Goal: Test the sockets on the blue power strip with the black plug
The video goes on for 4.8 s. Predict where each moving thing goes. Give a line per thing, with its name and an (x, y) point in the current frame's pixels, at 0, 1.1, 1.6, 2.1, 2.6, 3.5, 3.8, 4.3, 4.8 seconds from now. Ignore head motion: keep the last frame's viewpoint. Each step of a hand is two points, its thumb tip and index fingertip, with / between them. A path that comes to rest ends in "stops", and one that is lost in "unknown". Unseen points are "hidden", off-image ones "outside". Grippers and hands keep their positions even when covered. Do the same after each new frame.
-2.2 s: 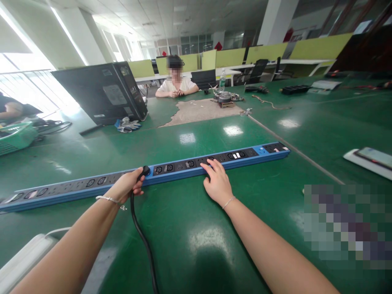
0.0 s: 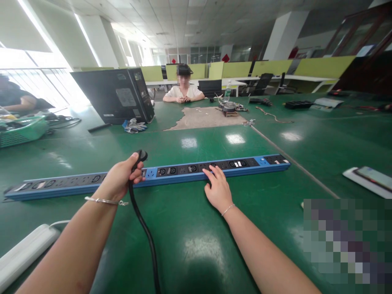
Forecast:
black plug with thick cord: (142, 156) (113, 174) (113, 174) (115, 176) (116, 176) (113, 173) (115, 155) (146, 169) (148, 171)
left hand: (141, 155)/(141, 168) (111, 170)/(108, 181) (110, 170)/(108, 183) (115, 173)/(111, 185) (116, 172)/(113, 184) (111, 170)/(110, 180) (108, 151)/(108, 165) (143, 165)/(143, 176) (146, 167)/(146, 177)

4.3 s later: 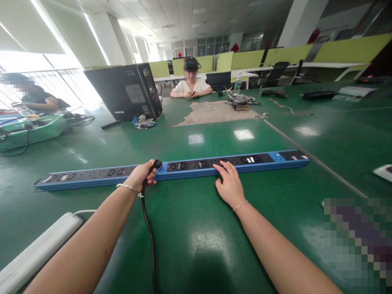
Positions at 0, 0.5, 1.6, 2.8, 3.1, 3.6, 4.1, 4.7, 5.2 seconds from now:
black plug with thick cord: (157, 164) (160, 166) (162, 167) (179, 158) (191, 164) (193, 161) (196, 162) (195, 164) (193, 165)
left hand: (155, 160)/(155, 170) (158, 161)/(157, 171) (162, 164)/(162, 175) (176, 156)/(179, 165) (188, 161)/(190, 169) (190, 158)/(193, 165) (194, 159)/(198, 165) (194, 162)/(198, 169) (178, 167)/(175, 160)

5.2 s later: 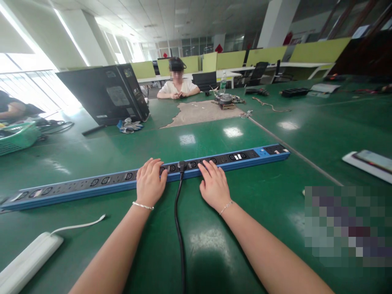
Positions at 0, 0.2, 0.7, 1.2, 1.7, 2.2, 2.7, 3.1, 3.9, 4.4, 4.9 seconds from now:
black plug with thick cord: (182, 167) (182, 167) (181, 166) (181, 166) (181, 165) (182, 165) (183, 165) (183, 165) (227, 152) (226, 154) (226, 157)
left hand: (165, 170)/(163, 163) (168, 176)/(165, 165) (168, 177)/(164, 166) (168, 179)/(164, 167) (171, 181)/(166, 167) (173, 178)/(167, 167) stops
right hand: (204, 181)/(198, 165) (184, 181)/(181, 166) (178, 170)/(177, 164) (179, 172)/(177, 165) (180, 170)/(179, 163) (179, 169)/(180, 163) (179, 167)/(181, 161) (179, 167)/(181, 161) (224, 152)/(226, 149) (223, 155)/(225, 151) (222, 159)/(222, 154)

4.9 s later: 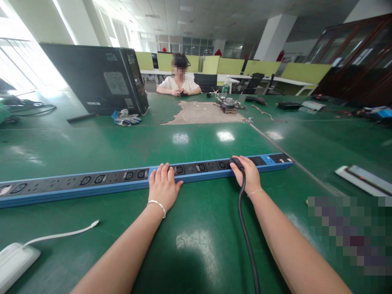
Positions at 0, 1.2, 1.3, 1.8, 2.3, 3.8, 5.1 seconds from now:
black plug with thick cord: (235, 162) (235, 163) (234, 163) (258, 153) (266, 158) (263, 159) (272, 157)
right hand: (232, 164)/(232, 159) (232, 164)/(233, 159) (232, 164)/(232, 159) (263, 156)/(259, 152) (268, 158)/(267, 155) (261, 160)/(260, 156) (273, 158)/(272, 154)

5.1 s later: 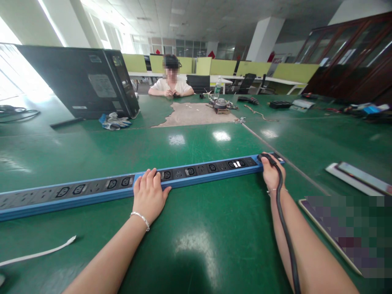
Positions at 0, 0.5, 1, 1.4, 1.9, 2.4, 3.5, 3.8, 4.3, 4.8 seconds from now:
black plug with thick cord: (263, 157) (262, 158) (262, 159) (262, 159) (261, 159) (261, 159) (272, 154) (256, 159) stops

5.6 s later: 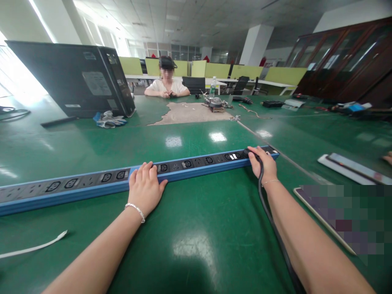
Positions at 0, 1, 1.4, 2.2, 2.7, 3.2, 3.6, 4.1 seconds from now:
black plug with thick cord: (249, 152) (249, 152) (241, 149) (221, 156) (220, 156) (220, 157) (220, 156) (209, 157)
right hand: (250, 155)/(247, 149) (253, 150)/(253, 150) (246, 147)/(245, 144) (222, 156)/(222, 150) (221, 157)/(218, 151) (218, 160)/(220, 152) (219, 156)/(219, 152) (209, 159)/(211, 147)

